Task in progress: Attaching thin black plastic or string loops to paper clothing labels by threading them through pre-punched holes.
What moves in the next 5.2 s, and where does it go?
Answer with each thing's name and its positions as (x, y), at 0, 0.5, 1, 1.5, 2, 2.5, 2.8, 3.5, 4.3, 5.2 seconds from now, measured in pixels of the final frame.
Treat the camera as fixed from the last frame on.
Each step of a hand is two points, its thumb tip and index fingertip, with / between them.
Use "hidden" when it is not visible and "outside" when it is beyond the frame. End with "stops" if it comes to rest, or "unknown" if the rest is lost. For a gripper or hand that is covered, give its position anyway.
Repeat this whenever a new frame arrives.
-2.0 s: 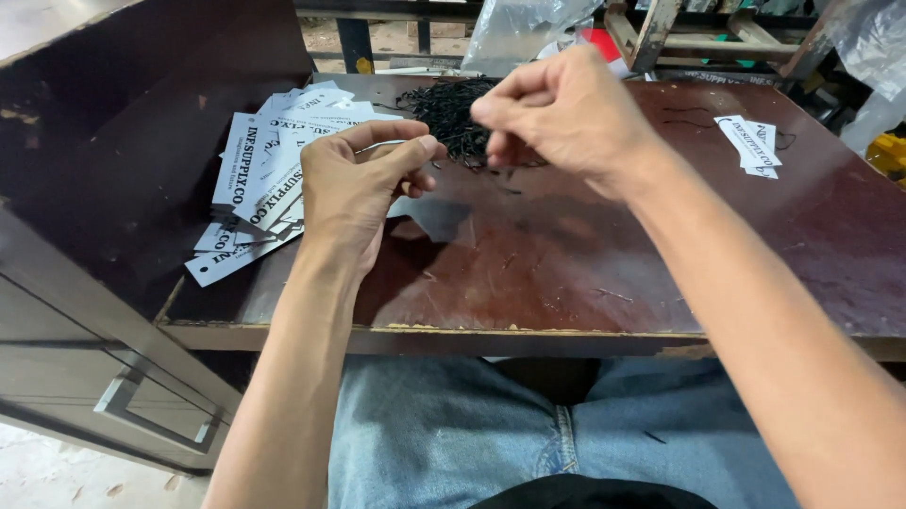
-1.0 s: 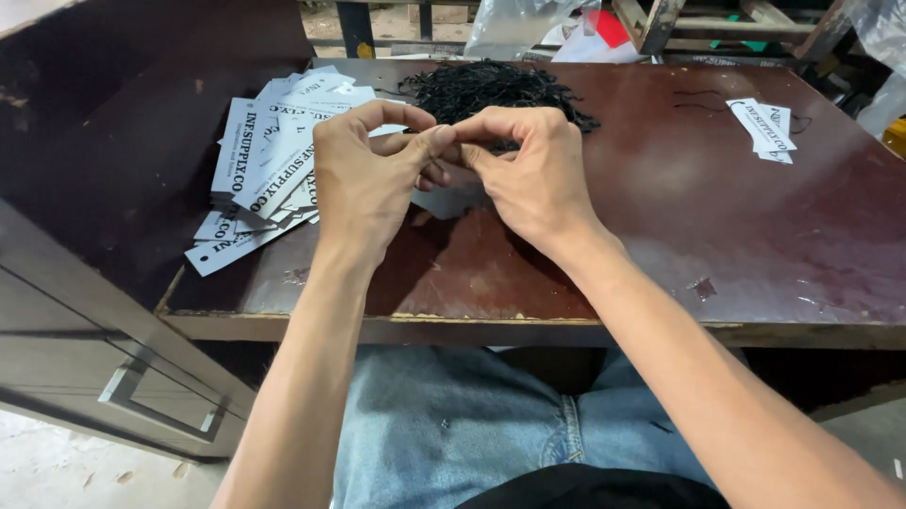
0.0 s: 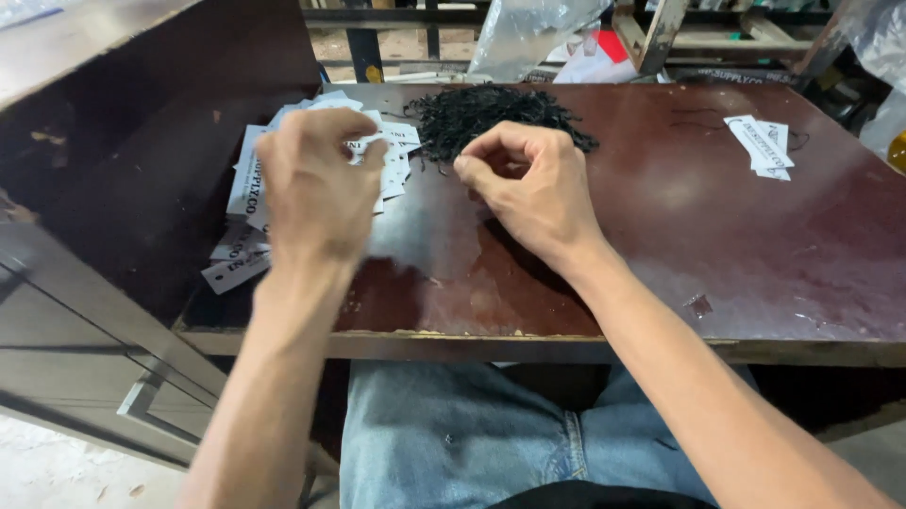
white paper clothing label: hidden hidden (436, 172) (446, 196) (448, 198) (446, 185) (443, 196) (452, 206) (477, 176) (445, 135)
thin black string loop: (453, 168) (449, 172) hidden hidden hidden hidden hidden hidden (464, 145) (480, 144)
left hand: (378, 140)/(380, 122) (332, 180)/(322, 142) (468, 158)/(437, 131) (477, 159)/(459, 138) (454, 150)/(462, 138) (452, 151)/(462, 146) (452, 147)/(460, 142) (465, 146)/(473, 146) (431, 147)/(439, 155) (396, 135)/(391, 141)
right hand: (459, 163)/(456, 164) (460, 167)/(450, 166) (457, 162)/(452, 158) (469, 154)/(452, 153) (461, 149)/(451, 152) (462, 158)/(447, 153) (475, 158)/(451, 139) (459, 163)/(457, 150) (470, 141)/(472, 137) (566, 163)/(565, 160)

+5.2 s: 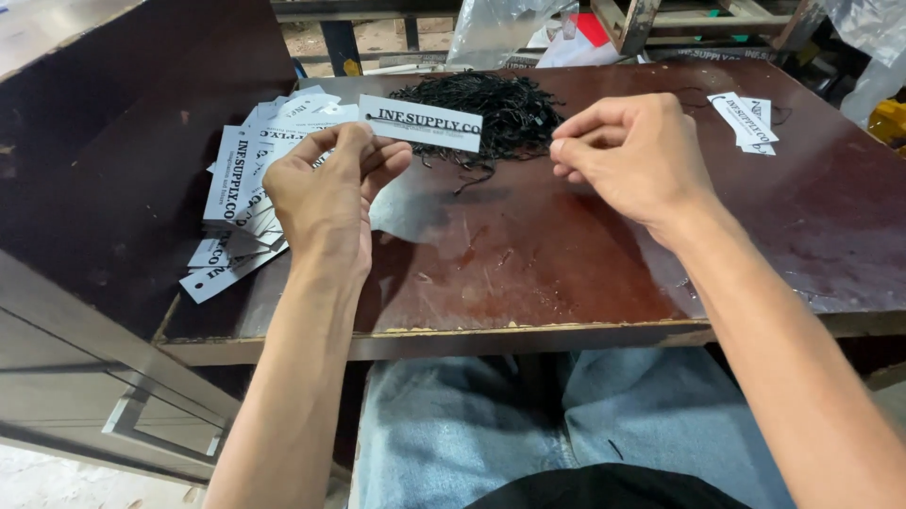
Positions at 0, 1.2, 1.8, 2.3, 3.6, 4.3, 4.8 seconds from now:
white paper clothing label: (420, 124) (779, 109) (779, 118) stops
thin black string loop: (460, 133) (773, 106) hidden hidden hidden hidden hidden
stack of white paper labels: (235, 177) (235, 177) (235, 177) (235, 177) (256, 188) (253, 200) (253, 200)
left hand: (371, 127)/(367, 133) (400, 119)/(408, 137) (425, 139)/(439, 162) (359, 157)/(356, 131) (354, 173)/(359, 158) (432, 144)/(445, 68) (439, 113)/(453, 112)
right hand: (550, 149)/(549, 147) (797, 120)/(815, 123) (594, 127)/(596, 117) (522, 150)/(524, 131) (522, 162)/(521, 162) (466, 120)/(461, 107) (480, 118)/(490, 98)

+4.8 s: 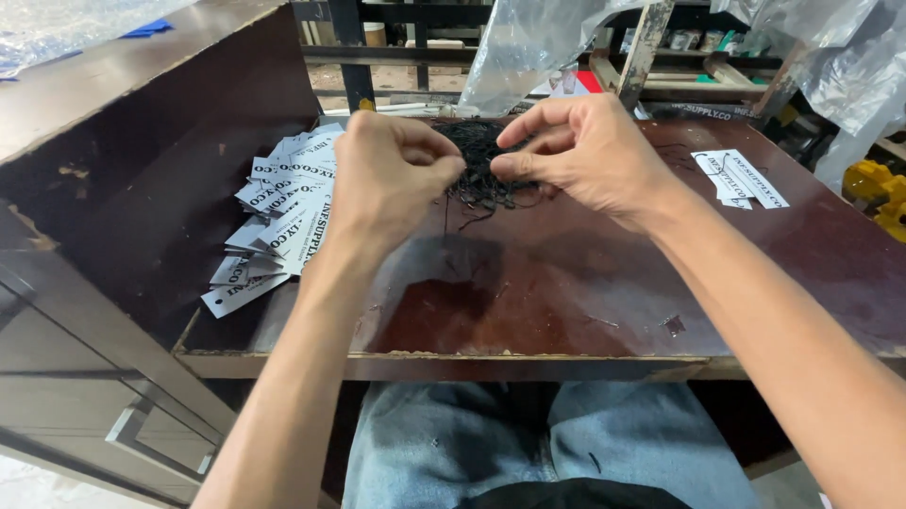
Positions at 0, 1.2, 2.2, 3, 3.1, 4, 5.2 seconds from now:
thin black string loop: (446, 209) (428, 237) hidden (493, 222) (469, 226) (476, 235) (513, 227)
thin black string loop: hidden (563, 228) (574, 253) (574, 253) (574, 253) hidden hidden
left hand: (454, 162)/(466, 161) (437, 213)/(442, 212) (387, 180)/(386, 168) (484, 195)/(471, 184) (486, 188)/(462, 185) (364, 226)/(375, 195) (460, 175)/(477, 162)
right hand: (491, 168)/(499, 151) (540, 180)/(537, 173) (569, 185)/(570, 157) (453, 191)/(453, 195) (468, 204)/(456, 200) (482, 226)/(473, 228) (498, 173)/(498, 170)

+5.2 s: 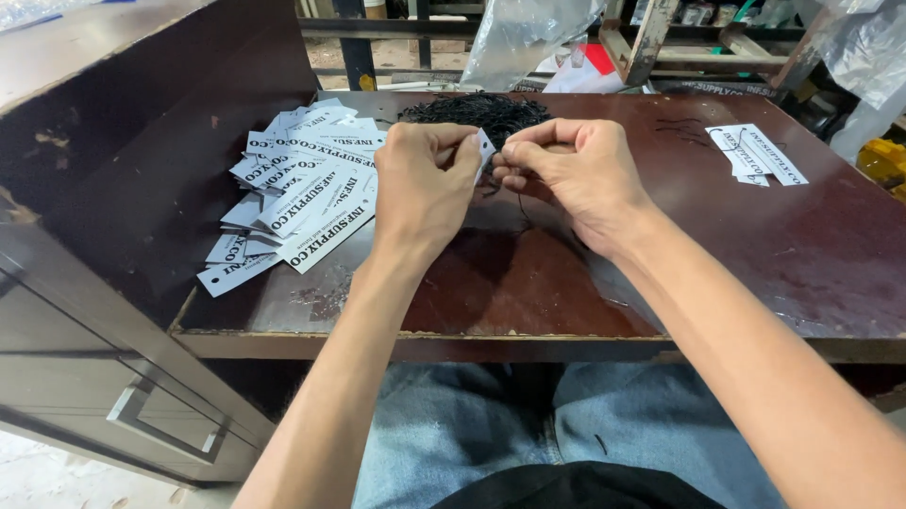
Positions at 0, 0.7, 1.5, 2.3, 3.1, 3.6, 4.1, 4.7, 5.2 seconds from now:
white paper clothing label: (481, 153) (480, 158) (478, 164) (472, 174) (475, 182) (475, 196) (455, 214) (459, 202) (438, 175)
thin black string loop: (520, 205) (511, 199) (496, 227) hidden hidden hidden hidden (473, 173) (459, 190)
left hand: (464, 149)/(482, 136) (503, 144)/(505, 140) (504, 171)/(505, 137) (493, 184)/(509, 150) (487, 177)/(501, 167) (476, 165)/(483, 166) (483, 183)/(482, 158) (444, 164)/(446, 155) (412, 142)/(411, 143)
right hand: (504, 148)/(504, 144) (501, 159)/(490, 143) (502, 168)/(491, 161) (496, 168)/(501, 147) (493, 170)/(496, 156) (477, 187)/(481, 166) (486, 168)/(485, 159) (475, 170)/(475, 159) (494, 222)/(493, 214)

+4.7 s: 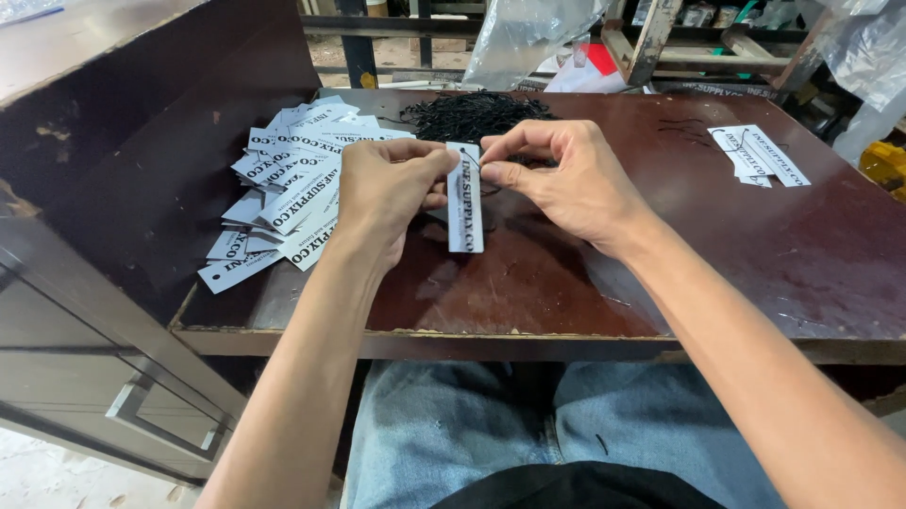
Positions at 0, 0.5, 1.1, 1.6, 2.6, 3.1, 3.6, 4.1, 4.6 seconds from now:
white paper clothing label: (464, 198) (443, 170) (432, 161) (436, 155) (771, 142) (752, 152) stops
thin black string loop: (477, 170) (462, 187) (483, 191) (452, 174) (770, 145) hidden hidden hidden hidden
thin black string loop: hidden hidden hidden hidden (580, 210) (581, 211) (557, 204) (523, 203) (488, 175)
left hand: (448, 160)/(449, 152) (416, 138)/(414, 140) (393, 138)/(391, 140) (412, 131)/(407, 130) (420, 134)/(424, 141) (423, 137)/(426, 143) (462, 141)/(469, 149) (502, 170)/(499, 168) (434, 160)/(441, 151)
right hand: (479, 166)/(479, 156) (498, 219)/(497, 211) (560, 244)/(555, 242) (489, 175)/(481, 180) (777, 144)/(798, 151) (580, 174)/(581, 176) (536, 147)/(536, 156) (506, 171)/(503, 162) (536, 173)/(534, 164)

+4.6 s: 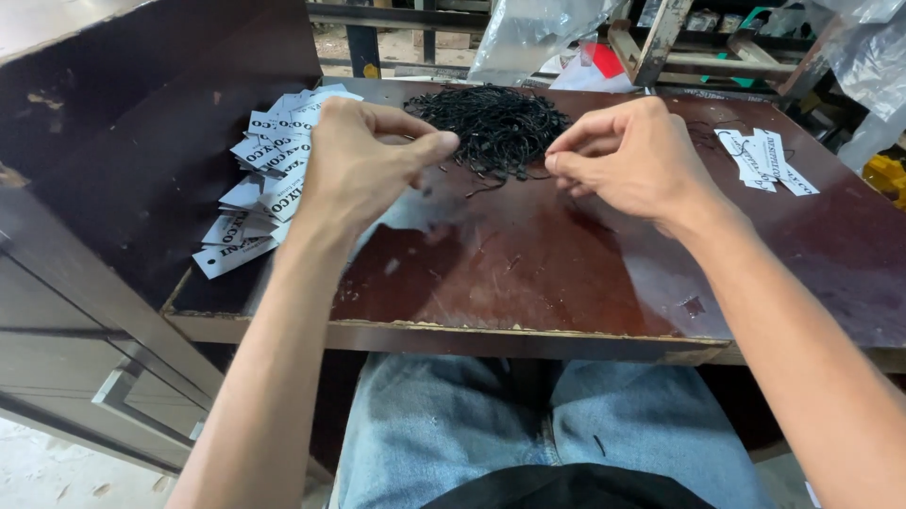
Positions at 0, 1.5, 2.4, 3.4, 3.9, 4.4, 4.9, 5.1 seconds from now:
white paper clothing label: hidden (373, 123) (498, 141) (496, 148) (478, 208) (487, 205) (477, 164) (469, 155)
thin black string loop: (503, 164) (503, 202) (522, 202) (536, 199) (540, 200) (528, 192) (487, 162) (485, 152)
left hand: (443, 150)/(449, 142) (384, 130)/(377, 69) (516, 148)/(505, 97) (518, 160)/(511, 109) (524, 164)/(498, 114) (506, 149)/(495, 144) (450, 133)/(439, 127) (447, 123)/(438, 117)
right hand: (546, 168)/(544, 159) (529, 151)/(530, 147) (533, 136)/(525, 128) (528, 133)/(523, 128) (500, 160)/(502, 153) (497, 154)/(496, 149) (511, 163)/(507, 153) (519, 170)/(518, 158)

